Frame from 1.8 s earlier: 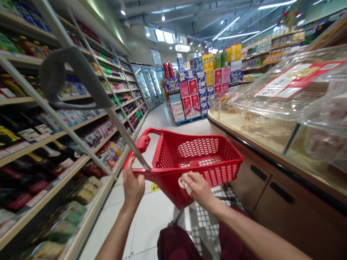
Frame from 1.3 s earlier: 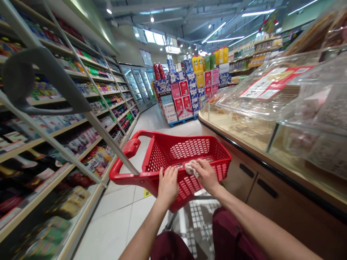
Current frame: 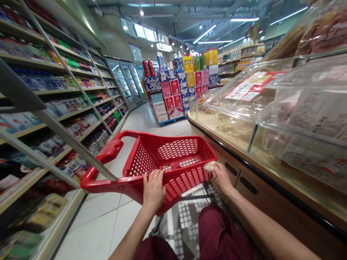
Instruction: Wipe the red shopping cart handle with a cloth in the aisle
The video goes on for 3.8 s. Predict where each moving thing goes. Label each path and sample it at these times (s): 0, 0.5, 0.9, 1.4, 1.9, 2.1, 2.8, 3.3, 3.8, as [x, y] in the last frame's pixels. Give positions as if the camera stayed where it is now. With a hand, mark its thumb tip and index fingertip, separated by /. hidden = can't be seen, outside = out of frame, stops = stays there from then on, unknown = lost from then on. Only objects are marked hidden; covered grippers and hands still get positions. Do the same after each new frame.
cream patterned cloth: [210, 168] [212, 186] [197, 184] [200, 179] [208, 173] [209, 161] [193, 162] [183, 182] [172, 172]
left hand: [161, 183]/[164, 170] [163, 185]/[166, 170] [194, 188]/[194, 184] [193, 200]/[199, 185] [168, 182]/[168, 169] [167, 182]/[168, 169] [166, 184]/[167, 170] [182, 196]/[186, 191] [173, 185]/[174, 178]
right hand: [215, 172]/[210, 169] [216, 181]/[209, 178] [204, 180]/[201, 176] [202, 181]/[200, 169] [212, 176]/[203, 169] [215, 172]/[208, 163] [193, 178]/[186, 173] [191, 176]/[184, 169] [176, 177]/[169, 172]

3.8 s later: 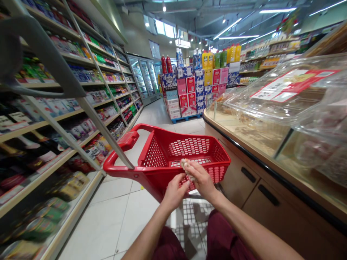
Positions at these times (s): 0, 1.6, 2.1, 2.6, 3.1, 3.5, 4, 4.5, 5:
cream patterned cloth: [187, 168] [190, 194] [190, 192] [202, 180] [210, 164] [211, 162] [199, 166] [198, 166] [214, 164]
right hand: [191, 174]/[184, 167] [206, 173]/[196, 167] [211, 178]/[207, 176] [211, 172]/[209, 173] [205, 171]/[200, 167] [211, 167]/[205, 161] [200, 171]/[196, 164] [200, 171]/[197, 165] [213, 170]/[208, 163]

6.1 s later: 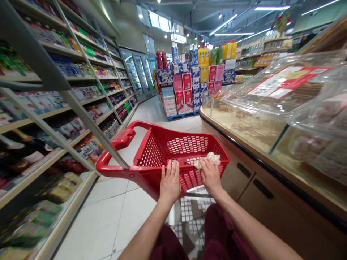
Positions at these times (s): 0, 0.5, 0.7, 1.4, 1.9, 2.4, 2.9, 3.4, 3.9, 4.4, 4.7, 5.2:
cream patterned cloth: [208, 160] [200, 162] [221, 159] [218, 159] [217, 160] [202, 165] [181, 168] [180, 168] [182, 168] [181, 169] [167, 168] [177, 168]
left hand: [180, 179]/[178, 163] [180, 180]/[179, 163] [180, 180]/[179, 163] [181, 181]/[179, 163] [181, 179]/[180, 163] [196, 167]/[198, 160] [171, 170]/[175, 162] [169, 170]/[173, 162] [171, 169]/[175, 162] [169, 170]/[174, 162] [161, 170]/[166, 161] [169, 170]/[173, 162]
right hand: [207, 168]/[203, 160] [205, 169]/[200, 161] [215, 166]/[212, 158] [212, 167]/[208, 158] [212, 167]/[208, 157] [211, 164]/[212, 152] [208, 168]/[205, 159] [209, 168]/[207, 159] stops

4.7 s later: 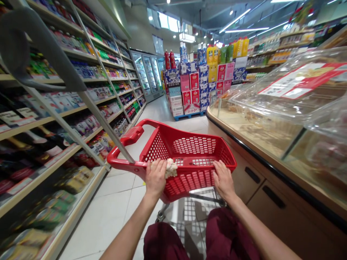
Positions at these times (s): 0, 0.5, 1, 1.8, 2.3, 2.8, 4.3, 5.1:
cream patterned cloth: [170, 168] [180, 169] [184, 169] [186, 170] [224, 163] [217, 163] [204, 158] [207, 159]
left hand: [164, 170]/[169, 162] [172, 170]/[176, 163] [175, 170]/[179, 162] [184, 168]/[184, 160] [176, 165]/[175, 163] [176, 166]/[175, 164] [179, 165]/[177, 164] [178, 165]/[179, 162]
right hand: [215, 172]/[212, 163] [216, 172]/[212, 163] [216, 172]/[213, 162] [190, 171]/[186, 161] [225, 168]/[221, 160] [219, 169]/[215, 159] [211, 165]/[205, 158] [212, 163]/[207, 158]

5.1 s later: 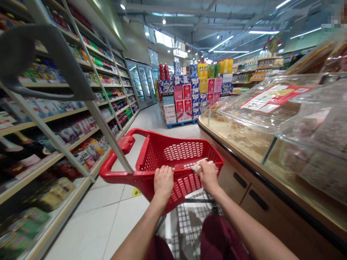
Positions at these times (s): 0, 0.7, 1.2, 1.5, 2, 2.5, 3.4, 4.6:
cream patterned cloth: [199, 166] [178, 174] [99, 114] [113, 148] [150, 200] [165, 185] [190, 167] [212, 165]
red shopping cart: [172, 166] [168, 172] [167, 171] [166, 170] [169, 171] [171, 168] [169, 163] [168, 163]
left hand: [172, 172]/[172, 169] [128, 178]/[130, 163] [116, 185]/[122, 168] [117, 185]/[122, 167] [115, 186]/[121, 168] [117, 182]/[121, 167] [164, 179]/[167, 167] [178, 181]/[180, 168]
right hand: [204, 170]/[199, 165] [179, 175]/[172, 170] [104, 140]/[90, 137] [116, 163]/[106, 162] [142, 205]/[141, 206] [160, 189]/[160, 192] [194, 174]/[192, 169] [215, 173]/[213, 168]

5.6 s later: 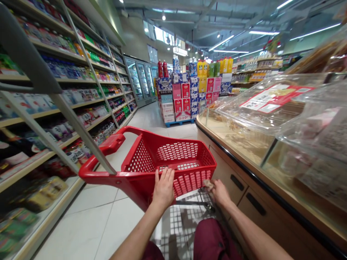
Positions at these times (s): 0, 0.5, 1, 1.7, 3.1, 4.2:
cream patterned cloth: [209, 186] [185, 167] [195, 165] [190, 166] [205, 163] [203, 164]
right hand: [214, 180]/[212, 179] [195, 168]/[190, 164] [204, 169]/[200, 162] [199, 168]/[196, 162] [206, 171]/[202, 161] [201, 174]/[198, 163]

